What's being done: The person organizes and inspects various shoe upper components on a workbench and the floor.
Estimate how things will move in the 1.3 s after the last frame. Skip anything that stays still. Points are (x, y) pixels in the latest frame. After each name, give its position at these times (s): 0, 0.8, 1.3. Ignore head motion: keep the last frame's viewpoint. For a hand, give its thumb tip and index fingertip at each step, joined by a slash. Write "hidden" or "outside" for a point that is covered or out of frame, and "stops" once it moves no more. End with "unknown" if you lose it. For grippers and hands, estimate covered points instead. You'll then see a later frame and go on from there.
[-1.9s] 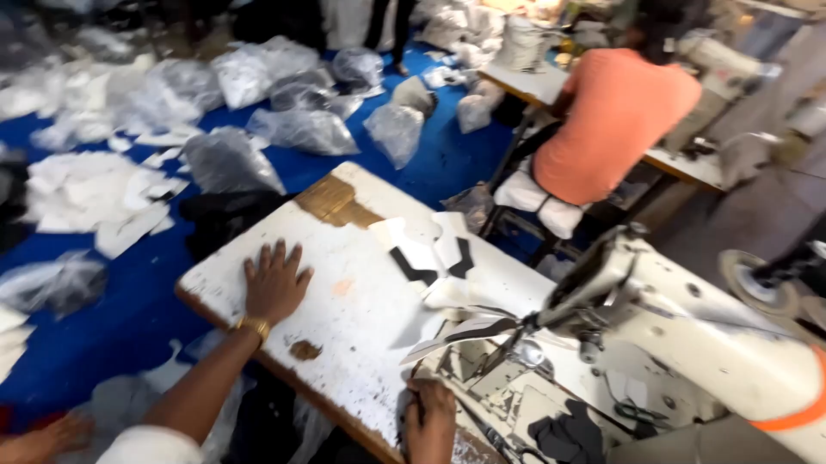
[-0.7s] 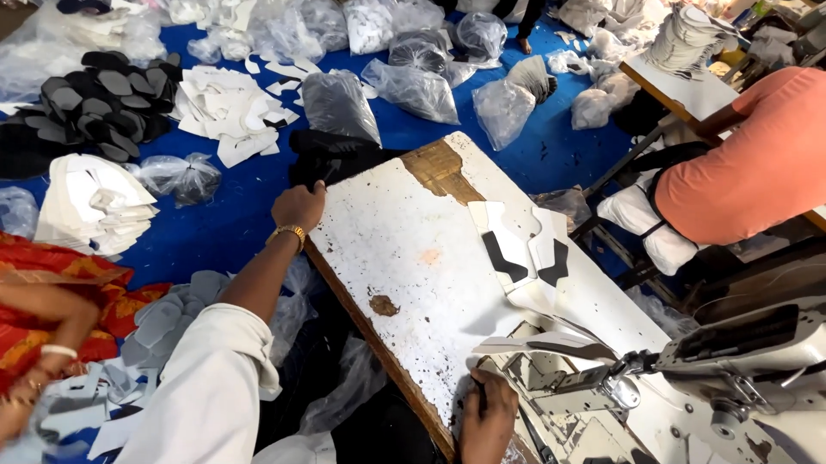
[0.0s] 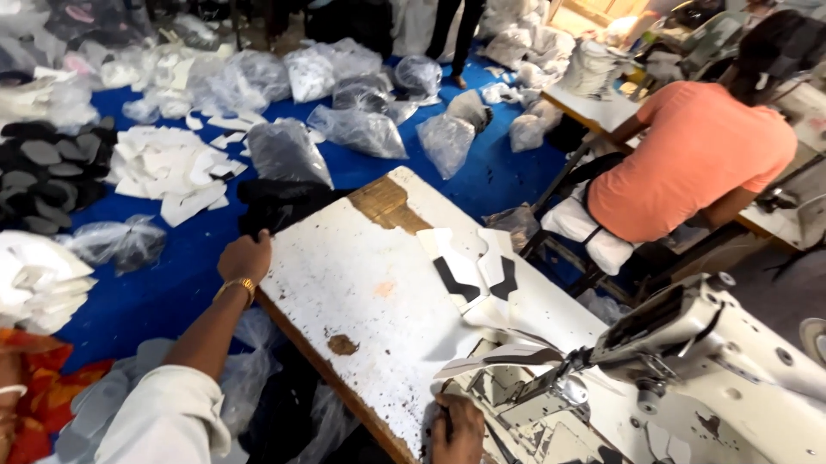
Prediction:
left hand: (266, 230)/(256, 251) (359, 277)/(348, 249) (411, 309)/(406, 275)

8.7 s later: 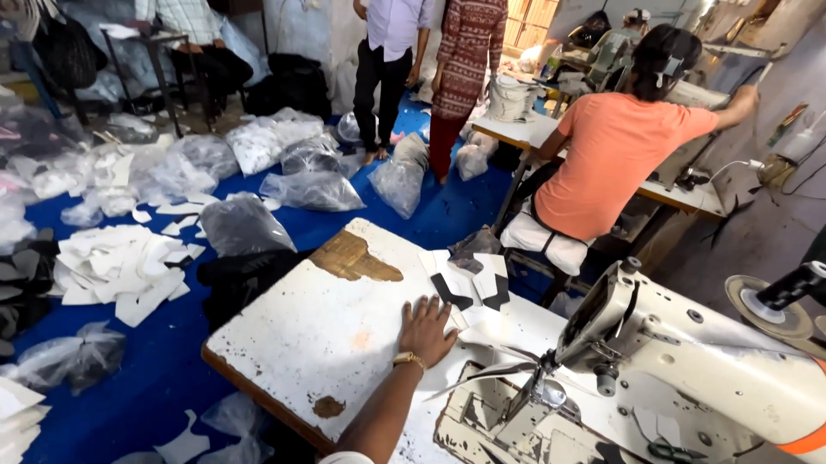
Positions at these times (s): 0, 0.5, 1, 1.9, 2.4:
left hand: (456, 330)/(447, 302) (455, 331)/(444, 303) (448, 327)/(442, 304) (260, 305)/(239, 297) (267, 308)/(248, 296)

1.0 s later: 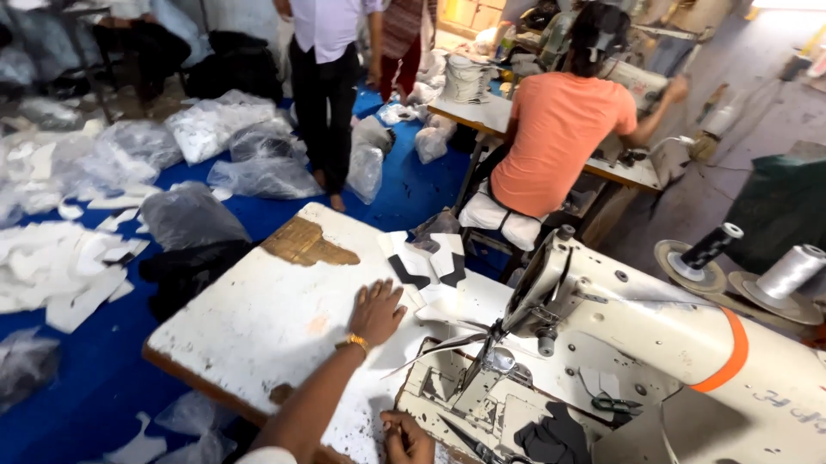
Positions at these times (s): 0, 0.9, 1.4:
left hand: (403, 305)/(396, 283) (204, 297)/(180, 290) (212, 299)/(190, 289)

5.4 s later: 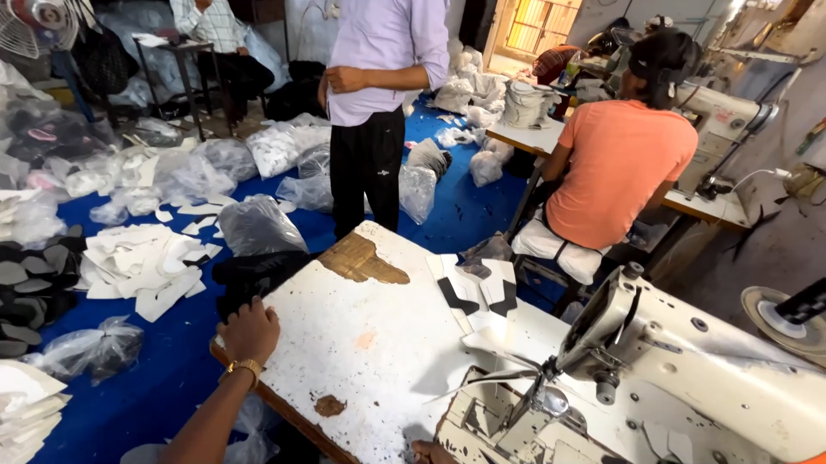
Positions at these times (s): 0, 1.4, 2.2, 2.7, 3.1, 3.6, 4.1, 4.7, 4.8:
left hand: (269, 308)/(255, 297) (288, 319)/(269, 298) (389, 353)/(380, 323) (414, 331)/(409, 303) (408, 330)/(403, 302) (397, 326)/(399, 303) (393, 325)/(395, 312) stops
right hand: (416, 440)/(418, 449) (413, 443)/(419, 452) (414, 445)/(412, 440) (417, 451)/(411, 445) (409, 449)/(404, 442) (409, 451)/(403, 441) (407, 450)/(401, 443) (414, 449)/(408, 442) (415, 447)/(409, 441)

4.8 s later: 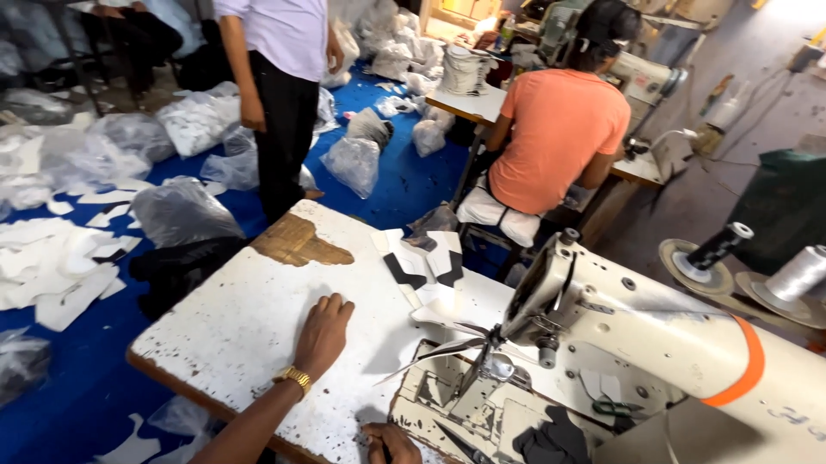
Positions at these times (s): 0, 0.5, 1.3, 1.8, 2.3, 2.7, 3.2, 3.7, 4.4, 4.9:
left hand: (340, 321)/(348, 312) (336, 324)/(347, 316) (374, 347)/(361, 319) (383, 349)/(369, 319) stops
right hand: (377, 437)/(370, 432) (383, 437)/(375, 426) (394, 434)/(385, 420) stops

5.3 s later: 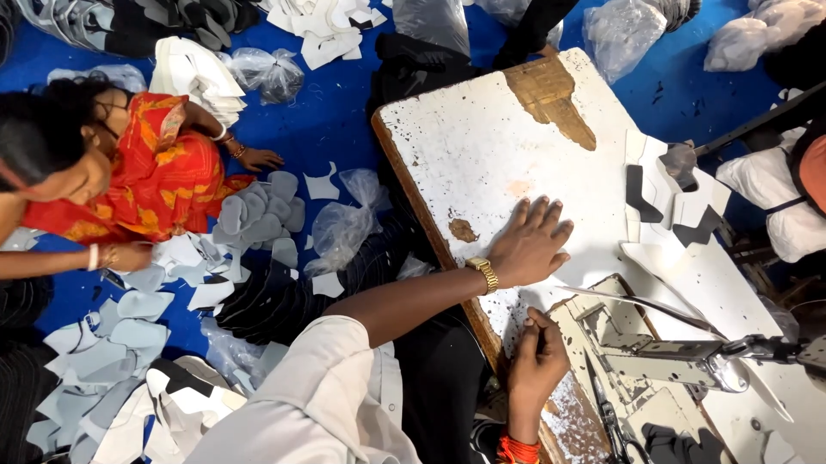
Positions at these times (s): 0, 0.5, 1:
right hand: (534, 324)/(532, 311) (533, 331)/(531, 315) (518, 335)/(519, 317)

